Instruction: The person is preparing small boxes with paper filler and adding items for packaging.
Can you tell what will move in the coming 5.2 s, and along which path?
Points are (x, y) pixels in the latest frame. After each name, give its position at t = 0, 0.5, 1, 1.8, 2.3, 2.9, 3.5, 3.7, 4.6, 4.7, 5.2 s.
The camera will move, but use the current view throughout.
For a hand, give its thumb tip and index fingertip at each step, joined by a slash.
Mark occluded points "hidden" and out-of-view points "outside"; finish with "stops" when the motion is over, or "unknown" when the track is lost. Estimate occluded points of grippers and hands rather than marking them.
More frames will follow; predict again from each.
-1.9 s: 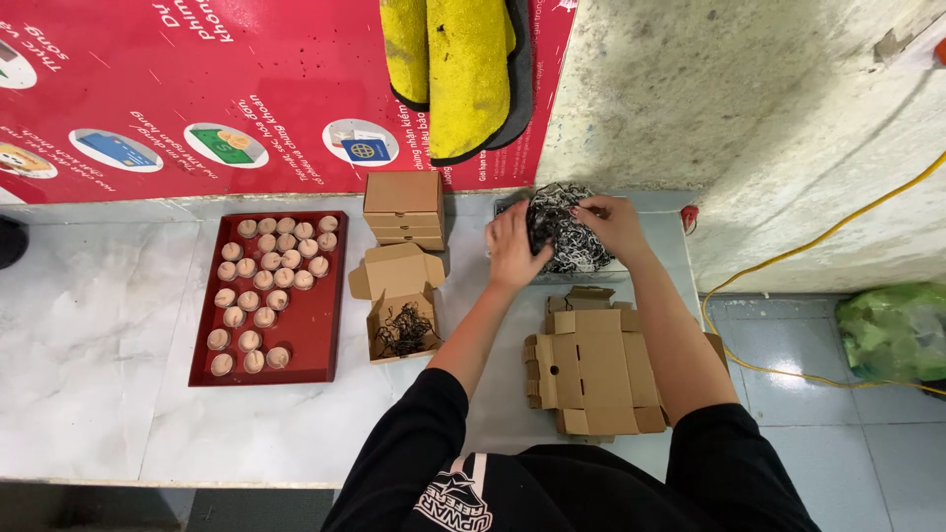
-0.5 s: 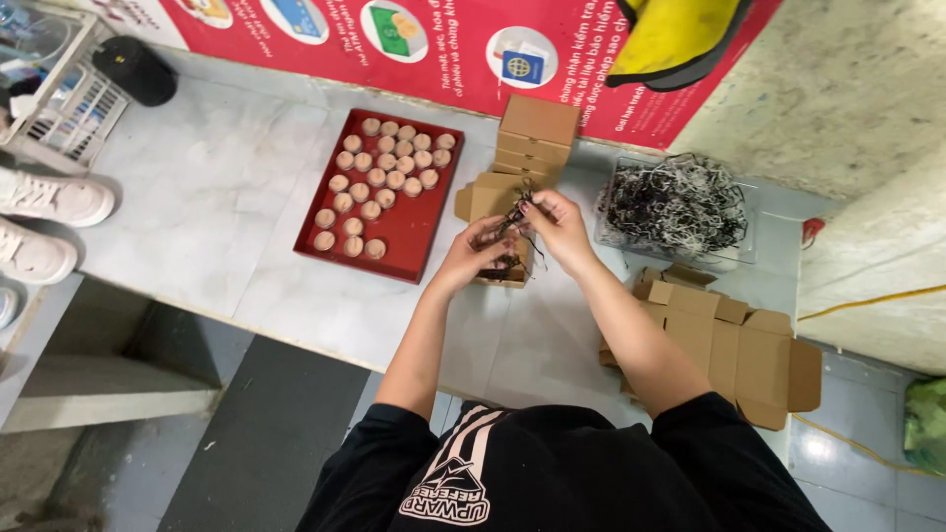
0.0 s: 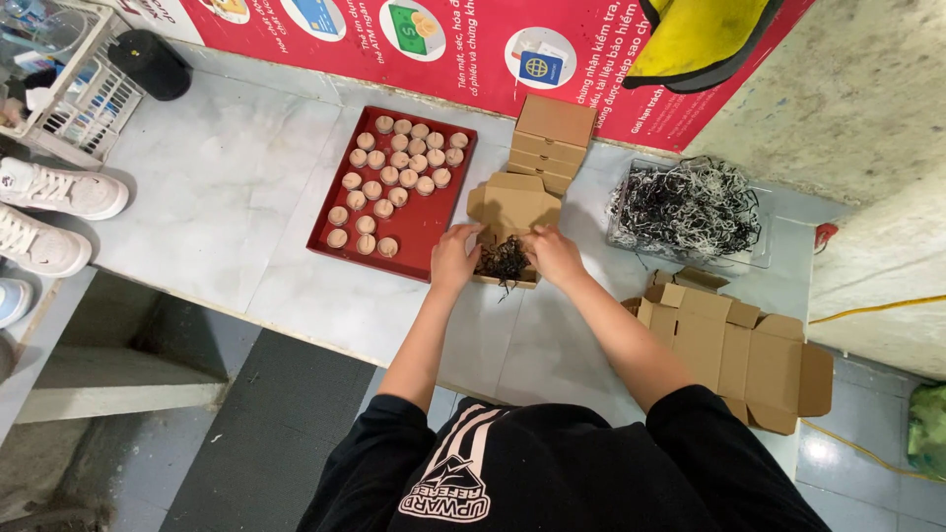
large pile of black and white paper shreds: (686, 208) (686, 208) (686, 208) (686, 208) (686, 208) (689, 201) (651, 184) (634, 197) (659, 196) stops
small clear plastic bag: hidden hidden hidden hidden hidden hidden hidden hidden (755, 190) (749, 201) (581, 225)
left hand: (478, 244)/(481, 226) (506, 285)/(502, 277) (497, 254)/(500, 244) (525, 289)/(515, 283) (530, 288)/(522, 275) (667, 245)/(667, 219) (689, 200)/(683, 189) (648, 216)/(638, 216) (661, 226)/(654, 200) (651, 225)/(648, 201) (557, 225)/(565, 218)
right hand: (526, 258)/(522, 242) (514, 261)/(515, 252) (523, 253)/(521, 246) (544, 261)/(527, 253) (554, 271)/(542, 267) (631, 232)/(639, 226) (665, 210)/(653, 216) (689, 215)/(687, 213) (765, 208)/(757, 205) (759, 212)/(752, 212) (598, 242)/(600, 241)

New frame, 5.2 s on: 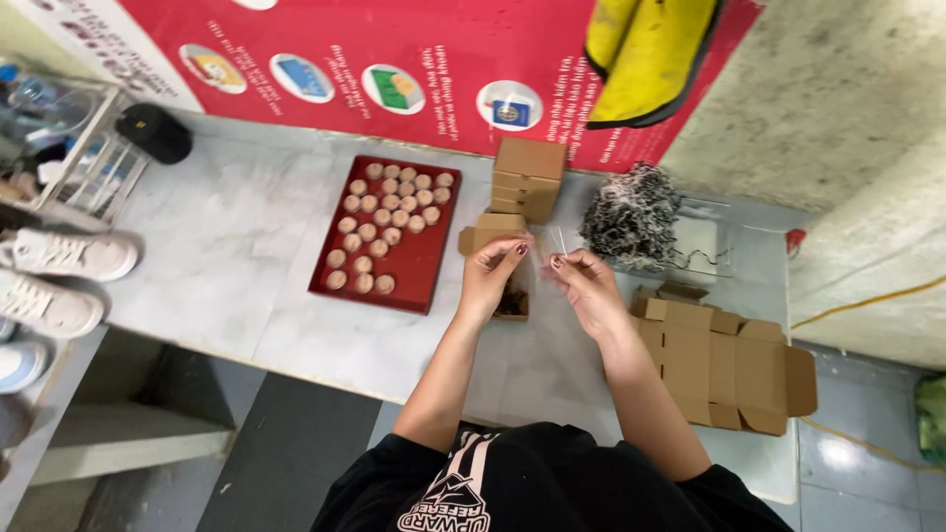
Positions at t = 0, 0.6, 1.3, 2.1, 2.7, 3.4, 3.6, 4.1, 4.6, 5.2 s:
small clear plastic bag: (544, 248) (458, 286) (457, 301) (324, 267) (366, 257) (433, 271) (465, 274) (488, 288) (482, 273) (493, 262)
pink tealight candle: (384, 284) (384, 284) (384, 284) (367, 286) (441, 253) (510, 260) (488, 262) (469, 274) (477, 275) (486, 266)
left hand: (521, 250)/(528, 243) (454, 282)/(445, 267) (449, 301)/(447, 294) (312, 284)/(312, 285) (352, 277)/(353, 274) (435, 282)/(433, 276) (464, 292)/(466, 286) (476, 298)/(482, 291) (463, 266)/(459, 261) (462, 264)/(462, 259)
right hand: (562, 263)/(564, 262) (475, 292)/(476, 272) (468, 300)/(465, 276) (376, 304)/(365, 274) (444, 267)/(441, 243) (520, 274)/(516, 245) (508, 271)/(501, 241) (485, 274)/(478, 263) (517, 259)/(514, 246) (531, 273)/(525, 265)

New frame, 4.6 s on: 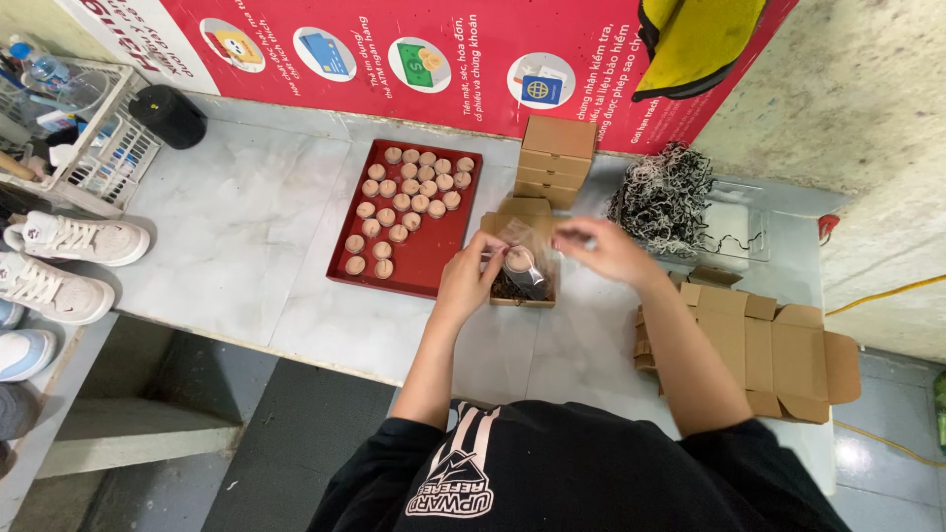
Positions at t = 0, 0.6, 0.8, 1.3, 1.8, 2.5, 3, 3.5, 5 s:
small brown cardboard box: (520, 259) (520, 259) (520, 259) (520, 259) (518, 267) (528, 231) (538, 246) (535, 250) (540, 241)
small clump of black paper shreds: (514, 288) (514, 288) (514, 288) (514, 288) (515, 274) (526, 239) (535, 247) (542, 258) hidden
small clear plastic bag: (522, 259) (526, 250) (524, 257) (518, 281) (518, 289) (527, 260) (533, 259) (531, 257) hidden
pink tealight candle: (519, 260) (520, 254) (523, 258) (516, 282) (516, 288) (523, 261) (529, 258) (526, 254) hidden
left hand: (503, 252)/(497, 247) (494, 253)/(494, 247) (494, 257)/(494, 252) (492, 281)/(487, 280) (512, 318)/(482, 263) (523, 296)/(484, 225) (528, 288)/(464, 222) (521, 275)/(486, 223) (507, 249)/(497, 226)
right hand: (557, 244)/(552, 231) (565, 261)/(558, 253) (560, 264)/(557, 261) (542, 283)/(547, 282) (545, 286)/(553, 263) (575, 232)/(568, 225) (602, 231)/(599, 213) (594, 245)/(579, 223) (566, 260)/(581, 230)

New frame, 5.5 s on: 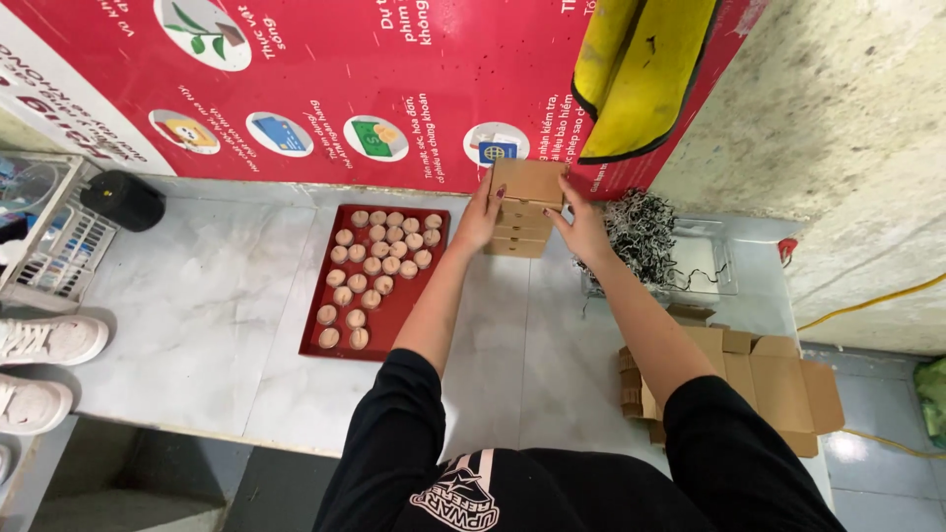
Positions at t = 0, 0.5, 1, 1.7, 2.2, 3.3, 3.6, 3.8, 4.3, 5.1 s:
small brown cardboard box: (739, 384) (739, 384) (725, 387) (753, 369) (548, 260) (498, 300) (512, 312) (514, 318) (516, 318) (493, 287)
left hand: (503, 188)/(491, 162) (493, 185)/(487, 171) (550, 301)/(554, 289) (639, 383)/(647, 365) (512, 317)/(527, 302) (490, 340)/(451, 272) (487, 347)/(464, 278) (491, 355)/(457, 280) (506, 412)/(460, 285) (474, 328)/(445, 287)
right hand: (547, 211)/(562, 171) (542, 214)/(563, 169) (626, 332)/(647, 330) (736, 345)/(730, 344) (537, 388)/(532, 369) (542, 345)/(546, 303) (551, 342)/(554, 274) (538, 328)/(548, 273) (560, 311)/(556, 273) (556, 317)/(531, 271)

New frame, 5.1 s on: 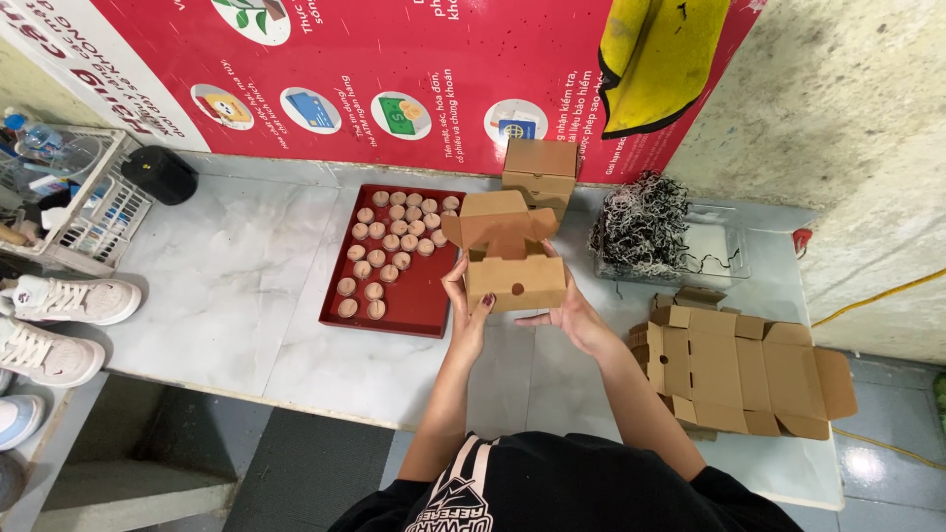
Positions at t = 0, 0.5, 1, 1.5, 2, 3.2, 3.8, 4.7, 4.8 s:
small brown cardboard box: (511, 259) (515, 249) (515, 246) (516, 248) (496, 267) (526, 291) (523, 268) (529, 260) (529, 260)
left hand: (492, 295)/(465, 257) (494, 296)/(469, 264) (488, 307)/(473, 259) (502, 302)/(475, 247) (510, 309)/(494, 272) (490, 289)/(502, 298) (490, 259)/(487, 255) (637, 260)/(629, 247) (635, 258)/(628, 247)
right hand: (573, 286)/(550, 244) (547, 291)/(561, 241) (548, 294)/(561, 246) (554, 298)/(557, 255) (555, 309)/(544, 275) (556, 276)/(545, 281) (649, 221)/(665, 185) (683, 206)/(701, 187) (689, 201)/(697, 197)

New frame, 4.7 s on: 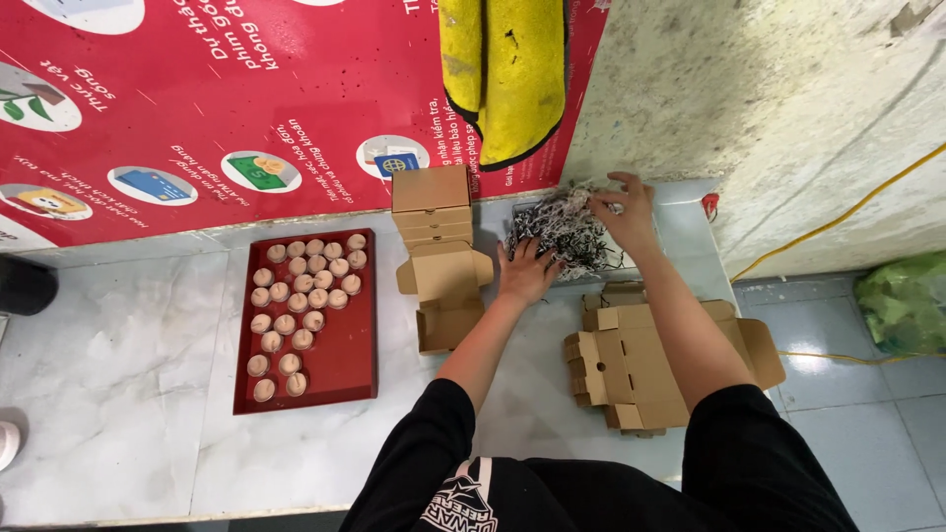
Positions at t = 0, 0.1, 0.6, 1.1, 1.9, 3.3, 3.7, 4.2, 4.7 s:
wisp of white paper strands: hidden hidden (572, 201) (524, 209) (433, 298) (452, 321) stops
left hand: (561, 264)/(552, 250) (559, 263)/(551, 251) (564, 220)/(562, 198) (509, 213)/(513, 201) (399, 291)/(401, 280) (570, 268)/(573, 236) (559, 275)/(559, 258) stops
right hand: (592, 203)/(605, 180) (597, 199)/(604, 192) (590, 205)/(583, 199) (605, 212)/(604, 196) (570, 249)/(573, 224) (575, 227)/(577, 216) (617, 240)/(609, 234) (567, 240)/(571, 216) (572, 229)/(574, 223)

